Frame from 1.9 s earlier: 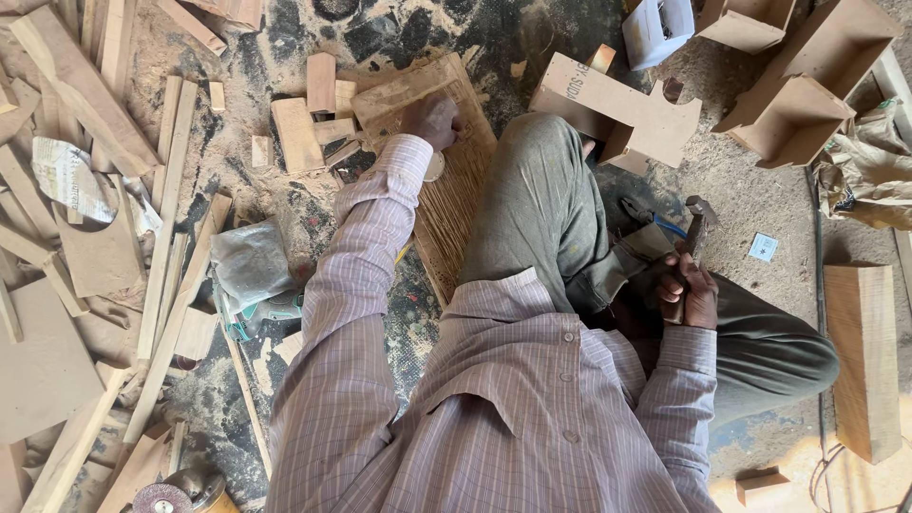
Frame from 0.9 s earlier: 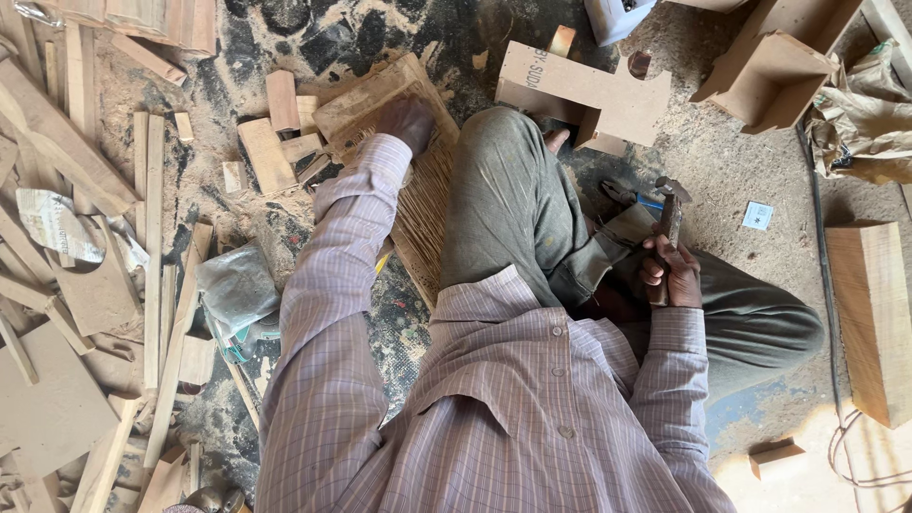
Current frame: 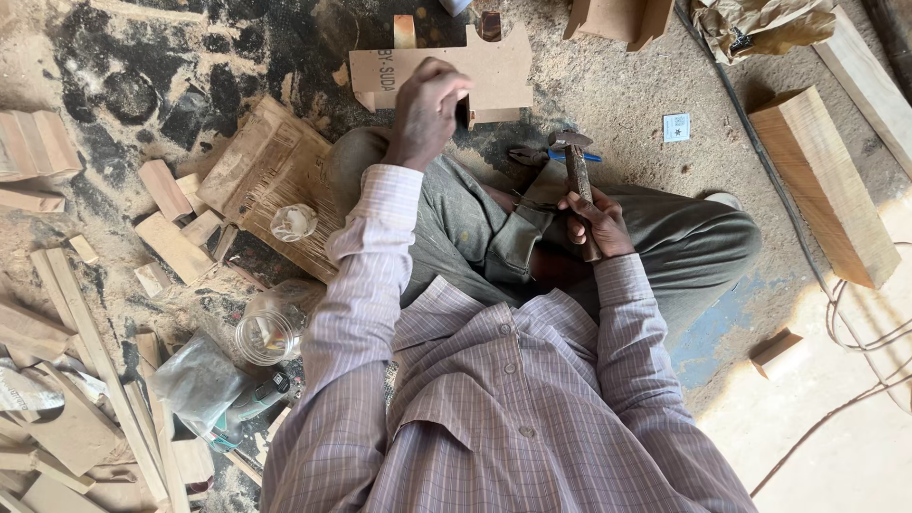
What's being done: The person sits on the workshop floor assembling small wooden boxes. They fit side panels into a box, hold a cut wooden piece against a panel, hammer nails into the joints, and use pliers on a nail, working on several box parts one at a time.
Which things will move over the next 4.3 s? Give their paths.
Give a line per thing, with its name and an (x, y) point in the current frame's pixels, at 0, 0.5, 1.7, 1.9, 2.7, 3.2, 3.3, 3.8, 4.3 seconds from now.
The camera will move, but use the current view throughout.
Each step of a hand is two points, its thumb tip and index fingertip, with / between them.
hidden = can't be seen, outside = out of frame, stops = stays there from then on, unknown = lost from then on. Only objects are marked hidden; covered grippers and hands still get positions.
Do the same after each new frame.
hammer with wooden handle: (577, 171) (575, 175) (553, 178) (553, 178) (553, 180) (549, 166) (548, 155) (511, 118) (503, 118)
left hand: (456, 82)/(467, 86) (472, 64)/(481, 50) (486, 80)/(494, 58) (484, 84)/(487, 56) (479, 87)/(473, 67) (476, 89)/(470, 68) stops
right hand: (573, 193)/(568, 187) (567, 201)/(572, 184) (476, 94)/(519, 67) (472, 96)/(516, 67) (543, 195)/(566, 193) (547, 194)/(552, 181) (544, 190)/(557, 165) (515, 162)/(541, 115) (512, 158)/(535, 109)

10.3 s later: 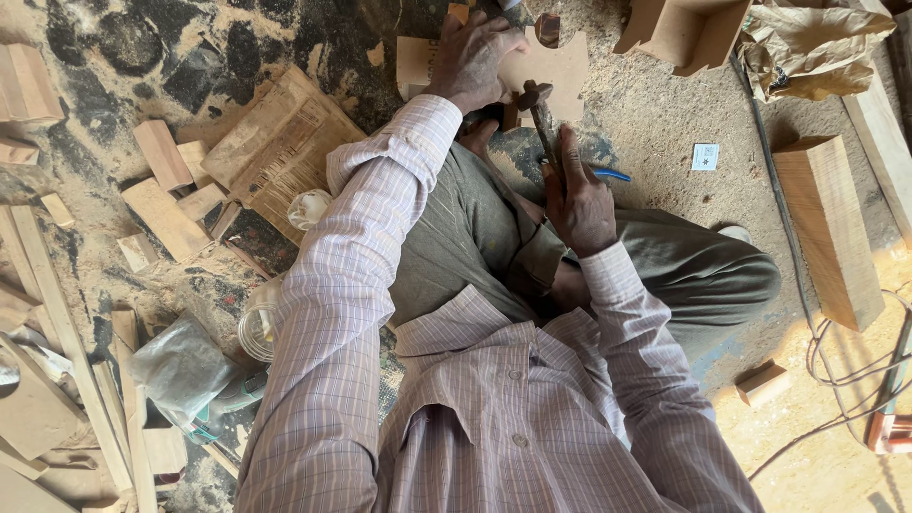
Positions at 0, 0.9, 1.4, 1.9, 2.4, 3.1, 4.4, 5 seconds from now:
hammer with wooden handle: (544, 130) (557, 117) (616, 159) (626, 184) (635, 182) (648, 172) (642, 185) (637, 189)
left hand: (509, 98)/(519, 52) (502, 88)/(520, 44) (499, 88)/(505, 44) (518, 100)/(493, 77) (516, 94)/(507, 87) (231, 247)/(222, 245) (356, 133)/(355, 121) (343, 148)/(339, 139)
right hand: (551, 168)/(577, 122) (554, 159)/(579, 113) (601, 197)/(634, 164) (609, 210)/(630, 184) (619, 204)/(633, 180) (624, 194)/(651, 171) (620, 207)/(629, 202) (614, 209)/(623, 200)

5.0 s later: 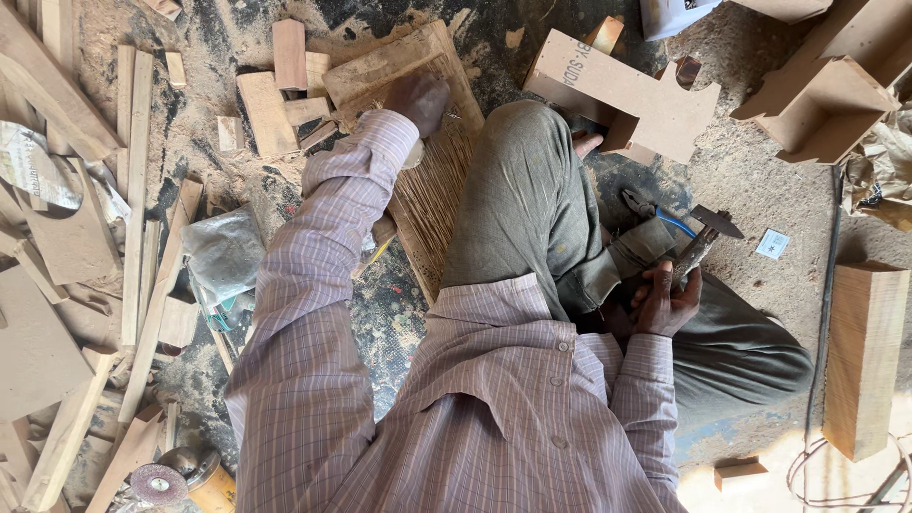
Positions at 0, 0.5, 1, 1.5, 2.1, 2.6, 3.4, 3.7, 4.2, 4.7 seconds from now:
hammer with wooden handle: (694, 251) (692, 250) (677, 251) (679, 249) (671, 250) stops
left hand: (434, 111)/(434, 102) (436, 116)/(442, 106) (461, 70)/(467, 64) (422, 98)/(426, 96) (464, 60)/(475, 61) (619, 85)/(626, 83) (623, 93)/(639, 45) (619, 96)/(627, 49) (615, 94)/(614, 89) (619, 92)/(616, 93)
right hand: (666, 261)/(675, 256) (663, 262)/(672, 259) (649, 265)/(664, 257) (650, 262)/(661, 255) (645, 263)/(656, 256) stops

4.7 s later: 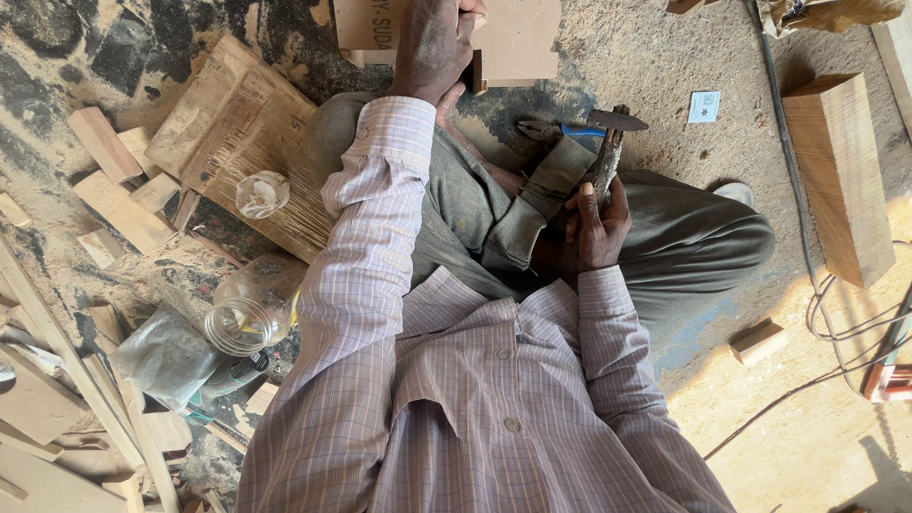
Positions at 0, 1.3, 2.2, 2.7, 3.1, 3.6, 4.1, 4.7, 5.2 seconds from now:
hammer with wooden handle: (607, 157) (556, 60) (546, 39) (541, 39) (537, 42) (536, 41) (546, 38) (547, 41) (546, 33)
left hand: (477, 10)/(473, 14) (489, 21)/outside (494, 21)/outside (494, 18)/outside (493, 28)/outside (494, 32)/outside (487, 31)/outside (490, 15)/(484, 19) (486, 20)/(484, 22)
right hand: (586, 185)/(598, 165) (559, 111)/(596, 60) (546, 93)/(575, 37) (547, 93)/(573, 39) (546, 89)/(573, 34) (549, 88)/(571, 34) (556, 83)/(581, 30) stops

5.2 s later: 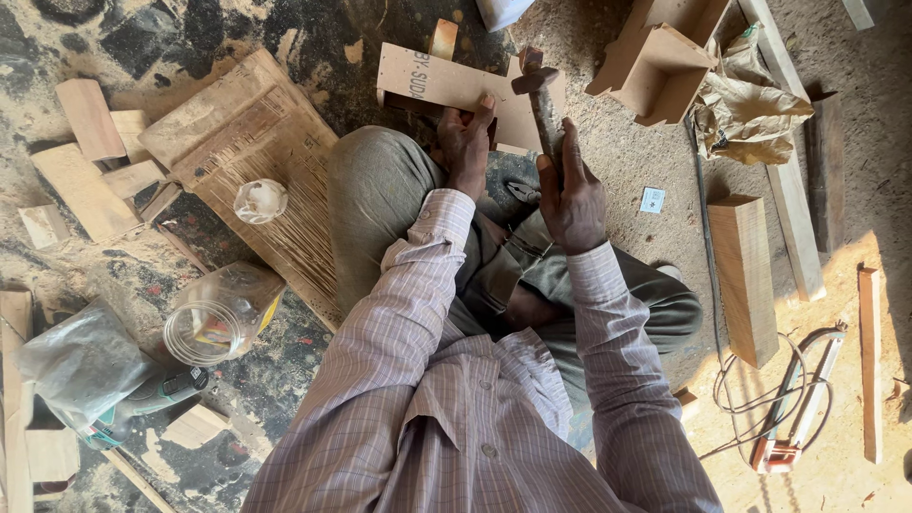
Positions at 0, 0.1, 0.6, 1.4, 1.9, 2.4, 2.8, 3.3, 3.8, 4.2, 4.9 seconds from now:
hammer with wooden handle: (544, 117) (534, 124) (543, 120) (571, 133) (607, 198) stops
blue-handled pliers: (526, 191) (526, 191) (526, 191) (526, 191) (530, 193) (580, 166) (520, 157) (509, 149) (504, 132) (506, 128) (496, 151)
left hand: (491, 94)/(486, 95) (490, 94)/(486, 91) (492, 92)/(486, 89) (482, 92)/(473, 83) (478, 92)/(468, 85) (483, 91)/(475, 84) (482, 89)/(475, 84) (479, 92)/(475, 87) (469, 90)/(470, 95) (472, 90)/(474, 93) (474, 89)/(477, 88)
right hand: (542, 158)/(569, 119) (540, 159)/(566, 120) (541, 162)/(566, 124) (563, 171)/(585, 146) (507, 199)/(530, 163) (554, 162)/(572, 142) (504, 180)/(498, 167) (500, 165)/(488, 164) (498, 140)/(481, 158) (500, 138)/(481, 155) (483, 168)/(499, 166)

